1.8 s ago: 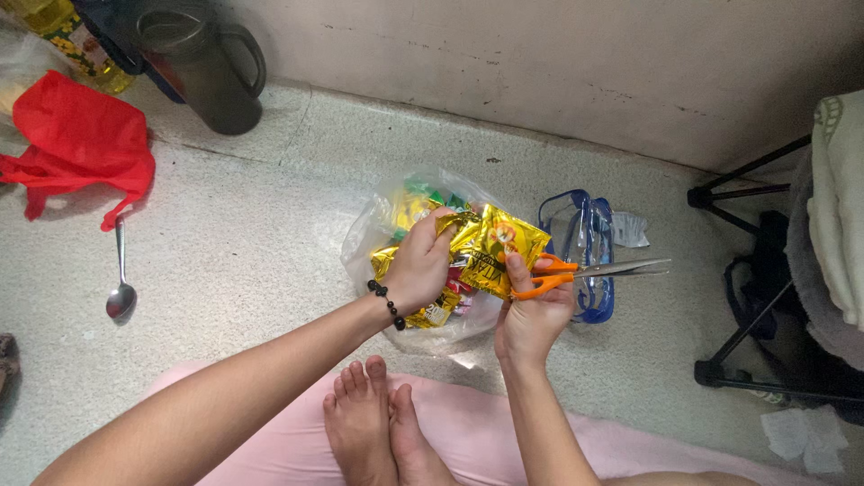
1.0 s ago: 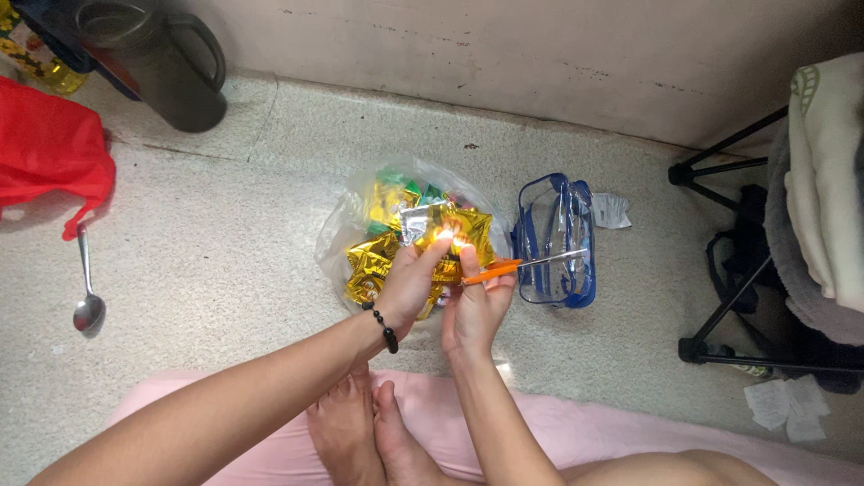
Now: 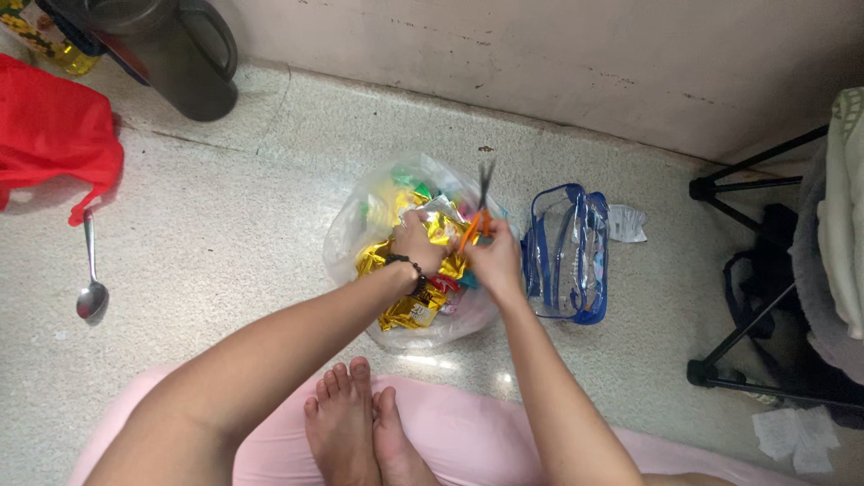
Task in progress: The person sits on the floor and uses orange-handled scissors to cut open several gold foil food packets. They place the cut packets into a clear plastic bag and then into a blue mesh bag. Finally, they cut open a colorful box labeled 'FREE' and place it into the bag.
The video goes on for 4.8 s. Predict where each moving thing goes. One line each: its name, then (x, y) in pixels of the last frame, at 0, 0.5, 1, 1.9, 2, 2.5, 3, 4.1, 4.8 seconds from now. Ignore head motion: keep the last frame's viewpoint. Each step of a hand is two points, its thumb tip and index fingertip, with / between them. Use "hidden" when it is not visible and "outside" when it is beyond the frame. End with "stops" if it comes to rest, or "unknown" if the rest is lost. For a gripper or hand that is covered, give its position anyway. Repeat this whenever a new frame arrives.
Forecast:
orange-handled scissors: (481, 212) (505, 233) (503, 240) (512, 243) (510, 238) (509, 227) (523, 225) (556, 236) (542, 287)
gold foil packet: (444, 232) (455, 219) (455, 233) (455, 232) (456, 233) (460, 235) (457, 247) stops
gold foil packet: (377, 259) (377, 259) (377, 259) (377, 259) (377, 259) (377, 259) (382, 274) (386, 324) (333, 346)
left hand: (451, 250)/(419, 219) (453, 238)/(443, 210) (446, 252)/(451, 215) (452, 260)/(456, 218) (451, 257)/(455, 218) (455, 248)/(454, 210) (400, 281)/(397, 245) (440, 260)/(451, 189) (429, 237)/(441, 191)
right hand: (456, 238)/(482, 225) (468, 239)/(495, 222) (466, 251)/(501, 223) (491, 245)/(504, 244) (490, 248)/(502, 244) (477, 239)/(508, 222) (488, 235)/(517, 220) (496, 252)/(519, 234) (536, 312)/(520, 296)

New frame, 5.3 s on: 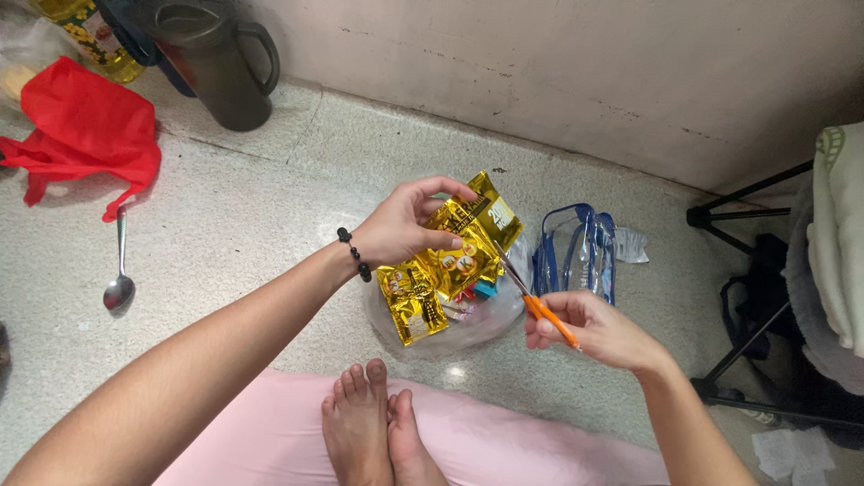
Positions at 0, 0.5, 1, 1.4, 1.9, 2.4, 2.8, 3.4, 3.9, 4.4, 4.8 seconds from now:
gold foil packet: (471, 235) (470, 240) (468, 241) (469, 239) (468, 240) (473, 251) (473, 251) (476, 257) (482, 261) stops
left hand: (459, 245)/(475, 198) (461, 246)/(478, 202) (461, 247)/(480, 204) (461, 246)/(480, 203) (460, 247)/(479, 203) (467, 256)/(486, 214) (467, 256)/(485, 213) (471, 266)/(489, 220) (470, 275)/(492, 232) (473, 278)/(495, 235) (475, 277)/(499, 234)
right hand: (535, 333)/(527, 328) (530, 333)/(531, 337) (533, 334)/(538, 343) stops

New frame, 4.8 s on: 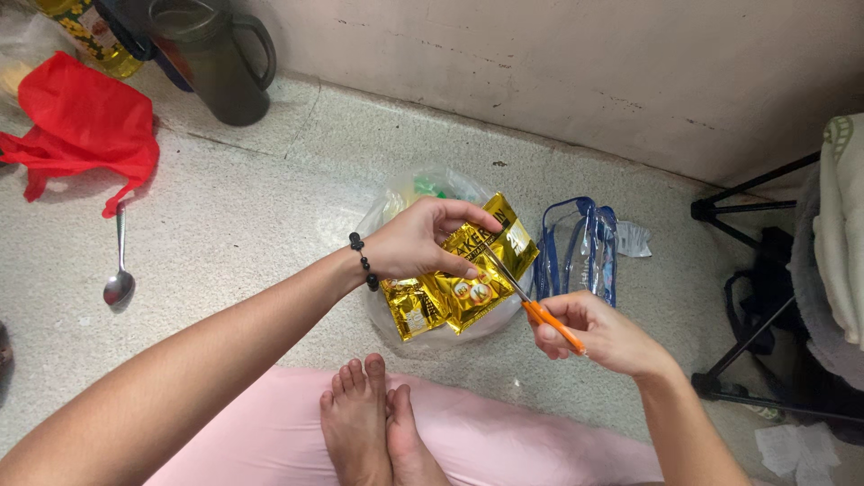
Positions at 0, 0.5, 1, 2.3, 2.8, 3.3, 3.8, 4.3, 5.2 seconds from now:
orange-handled scissors: (528, 301) (525, 300) (522, 301) (521, 298) (555, 289) (569, 202) (503, 205) (540, 218) (546, 227)
gold foil packet: (485, 261) (483, 261) (494, 266) (500, 265) (486, 263) (480, 239) (440, 216) (487, 225) (502, 226)
left hand: (476, 274)/(501, 230) (479, 275)/(503, 228) (480, 286)/(509, 237) (484, 293)/(511, 243) (474, 287)/(501, 238) (459, 240)/(470, 194) (428, 210)/(437, 205) (480, 221)/(472, 202) (497, 221)/(481, 223)
right hand: (537, 335)/(543, 344) (532, 335)/(540, 346) (528, 334)/(538, 346) (523, 331)/(540, 344) (536, 316)/(542, 308) (521, 220)/(534, 210) (490, 226)/(507, 208) (495, 232)/(509, 228) (507, 227)/(521, 227)

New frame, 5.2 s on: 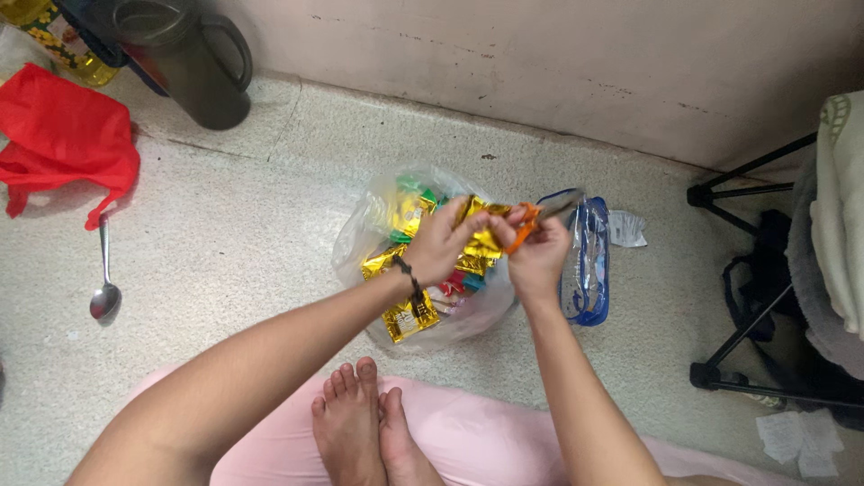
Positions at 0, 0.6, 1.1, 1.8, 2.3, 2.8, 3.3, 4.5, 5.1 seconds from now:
orange-handled scissors: (535, 219) (511, 211) (536, 267) (557, 205) (546, 295) (522, 307) stops
gold foil packet: (486, 221) (467, 232) (467, 232) hidden hidden hidden hidden hidden hidden
gold foil packet: (408, 311) (408, 311) (450, 265) (466, 273) (447, 249) (449, 254) (455, 253) (459, 247) (468, 257)
left hand: (484, 215)/(469, 217) (402, 289)/(392, 244) (439, 267)/(445, 239) (461, 292)/(486, 258) (446, 260)/(466, 226) (450, 267)/(472, 226) (451, 271)/(476, 226) (447, 273)/(479, 215) (457, 285)/(488, 223)
right hand: (495, 220)/(509, 219) (484, 226)/(516, 212) (491, 280)/(508, 265) (508, 244)/(520, 223) (548, 329)/(534, 320) (530, 346)/(529, 343) (529, 348)/(536, 350) (529, 345)/(542, 355) (523, 343)/(535, 355)

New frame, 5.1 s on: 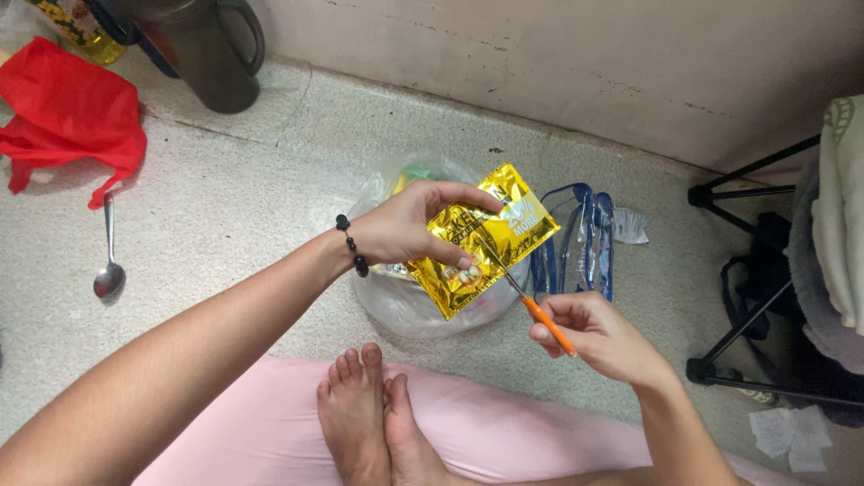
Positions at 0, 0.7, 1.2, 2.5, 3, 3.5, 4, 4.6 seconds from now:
orange-handled scissors: (524, 297) (523, 296) (523, 296) (525, 297) (522, 294) (635, 220) (590, 247) (593, 267)
gold foil packet: (483, 242) (490, 248) (492, 248) (502, 263) (503, 265) (499, 271) (489, 246) (509, 239)
left hand: (469, 270)/(501, 211) (474, 277)/(507, 220) (475, 281)/(510, 221) (485, 297)/(525, 235) (487, 299)/(526, 237) (484, 299)/(516, 254) (479, 225)/(486, 207) (494, 279)/(490, 239)
right hand: (531, 331)/(541, 344) (528, 330)/(542, 344) (529, 330)/(542, 344) (529, 330)/(542, 342) (528, 331)/(538, 339) (590, 244)/(584, 240) (521, 254)/(550, 244) (529, 256)/(556, 250)

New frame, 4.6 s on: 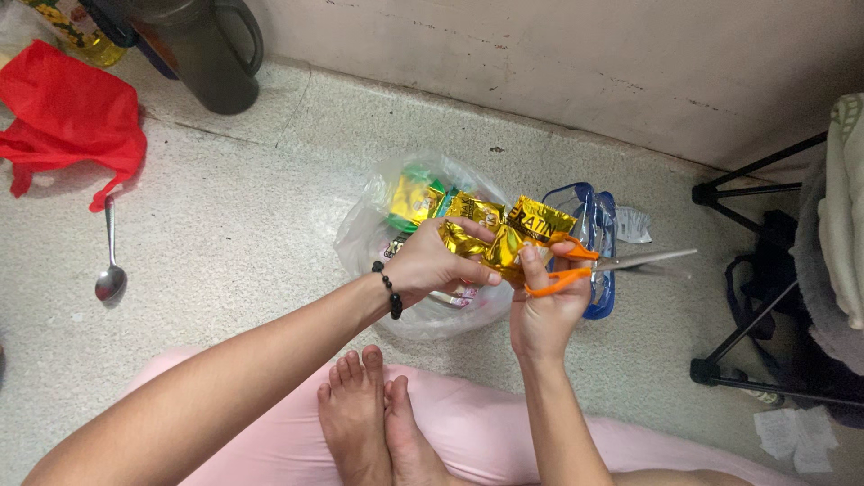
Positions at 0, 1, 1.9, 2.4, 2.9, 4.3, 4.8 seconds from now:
orange-handled scissors: (594, 267) (592, 306) (554, 286) (610, 209) (513, 209) (423, 301) (423, 301)
gold foil packet: (474, 211) (474, 211) (474, 211) (474, 211) hidden (482, 221) (470, 229)
gold foil packet: (509, 239) (506, 241) (507, 248) (508, 205) (468, 235) (481, 221) (470, 230)
left hand: (494, 280)/(490, 239) (492, 257)/(487, 246) (504, 250)/(507, 239) (498, 200)/(499, 195) (453, 193)/(452, 185) (485, 243)/(473, 200) (468, 255)/(465, 195)
right hand: (529, 257)/(556, 251) (527, 270)/(569, 264) (513, 262)/(527, 267) (539, 212)/(562, 205) (494, 225)/(515, 222) (473, 248)/(525, 198) (478, 241)/(501, 198)

